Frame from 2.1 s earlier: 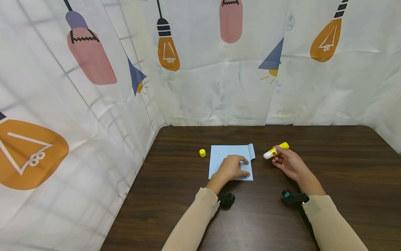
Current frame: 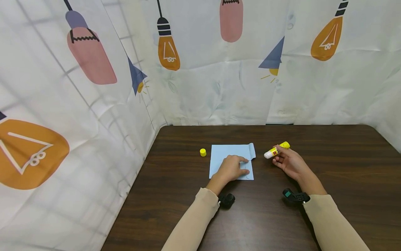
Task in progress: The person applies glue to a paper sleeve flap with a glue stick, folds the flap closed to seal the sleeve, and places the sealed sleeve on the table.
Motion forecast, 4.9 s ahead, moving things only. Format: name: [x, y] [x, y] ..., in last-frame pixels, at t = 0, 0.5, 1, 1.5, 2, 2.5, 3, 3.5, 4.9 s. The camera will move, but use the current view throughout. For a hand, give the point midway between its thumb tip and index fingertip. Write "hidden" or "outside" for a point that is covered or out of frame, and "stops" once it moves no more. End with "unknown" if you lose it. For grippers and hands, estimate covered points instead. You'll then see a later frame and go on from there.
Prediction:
yellow glue stick: [276, 150] [276, 150] [277, 150] [277, 150] [276, 148] [272, 144] [267, 141] [264, 139] [257, 139]
left hand: [244, 167] [245, 171] [245, 171] [246, 171] [246, 171] [242, 164] [233, 152] stops
right hand: [272, 147] [271, 148] [272, 147] [272, 147] [272, 145] [269, 142] [263, 139] [260, 137] [253, 138]

